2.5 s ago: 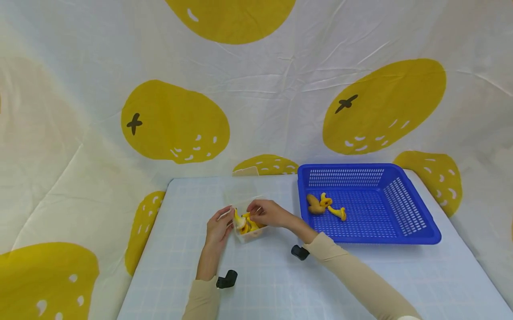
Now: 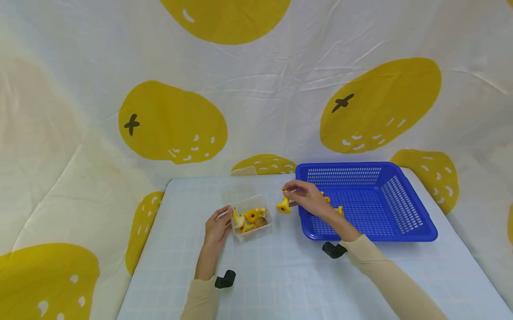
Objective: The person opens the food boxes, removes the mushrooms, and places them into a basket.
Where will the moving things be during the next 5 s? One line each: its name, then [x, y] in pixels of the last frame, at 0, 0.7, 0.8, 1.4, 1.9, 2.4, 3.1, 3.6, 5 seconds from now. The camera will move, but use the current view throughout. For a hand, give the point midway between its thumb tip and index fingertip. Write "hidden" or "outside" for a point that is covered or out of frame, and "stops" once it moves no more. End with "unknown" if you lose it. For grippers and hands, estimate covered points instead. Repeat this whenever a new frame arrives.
yellow chanterelle mushroom: [284, 204] [314, 206] [317, 207] [320, 221] [320, 228] [327, 227] stops
right hand: [283, 193] [318, 194] [321, 196] [321, 212] [321, 220] [314, 206] [290, 198] [272, 199] [237, 217]

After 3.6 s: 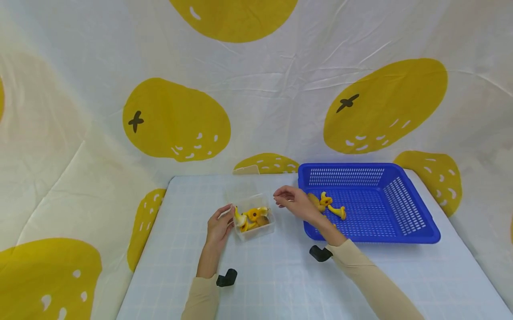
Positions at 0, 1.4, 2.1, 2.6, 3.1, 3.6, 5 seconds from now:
pale yellow chanterelle mushroom: [240, 218] [238, 217] [239, 220] [245, 216] [255, 212] [278, 202] [321, 218]
right hand: [275, 199] [240, 216] [236, 222] [244, 209] [259, 203] [281, 193] [323, 210]

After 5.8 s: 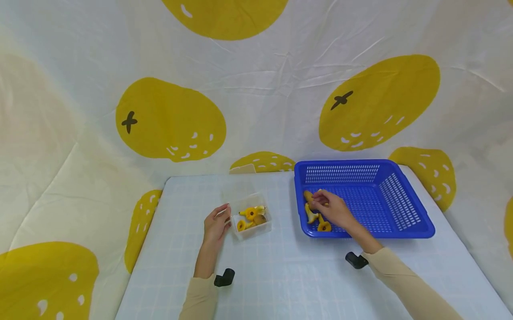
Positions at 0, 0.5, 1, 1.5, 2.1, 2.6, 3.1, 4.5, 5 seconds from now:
yellow chanterelle mushroom: [244, 225] [244, 225] [244, 225] [244, 225] [244, 225] [242, 226] [242, 225] [262, 205] [282, 194]
right hand: [313, 202] [295, 195] [272, 196] [254, 203] [239, 217] [238, 222] [238, 224] [266, 201] [286, 191]

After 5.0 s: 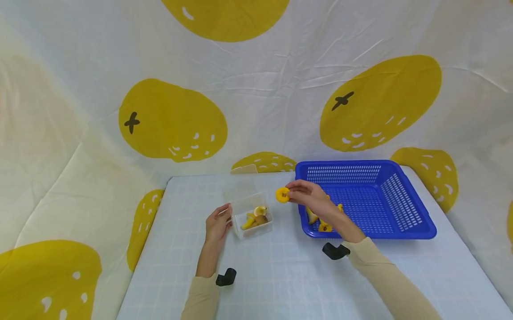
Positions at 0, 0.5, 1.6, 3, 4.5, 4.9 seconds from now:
yellow chanterelle mushroom: [283, 195] [305, 187] [340, 206] [335, 219] stops
right hand: [287, 192] [308, 184] [344, 205] [322, 204] [262, 206] [249, 215]

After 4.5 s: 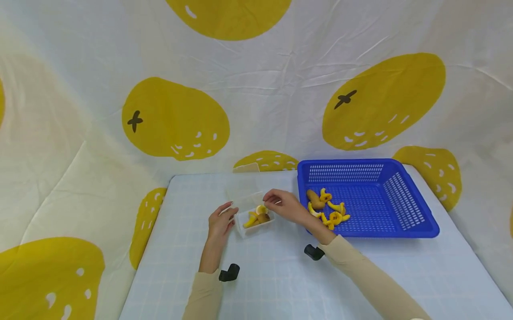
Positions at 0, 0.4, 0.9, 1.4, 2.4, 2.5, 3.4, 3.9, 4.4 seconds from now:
yellow chanterelle mushroom: [252, 219] [252, 219] [251, 221] [251, 221] [250, 216] [252, 215] [280, 194] [300, 180] [309, 174]
right hand: [264, 204] [251, 213] [246, 218] [247, 221] [250, 214] [252, 212] [283, 194] [303, 180] [314, 174]

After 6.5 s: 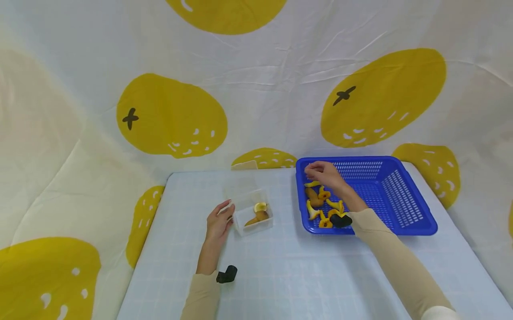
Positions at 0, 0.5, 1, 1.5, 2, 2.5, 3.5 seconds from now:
brown mushroom: [260, 217] [260, 217] [260, 217] [260, 217] [260, 217] [254, 218] [252, 208]
right hand: [306, 171] [289, 175] [272, 184] [254, 198] [243, 212] [243, 223] [243, 205]

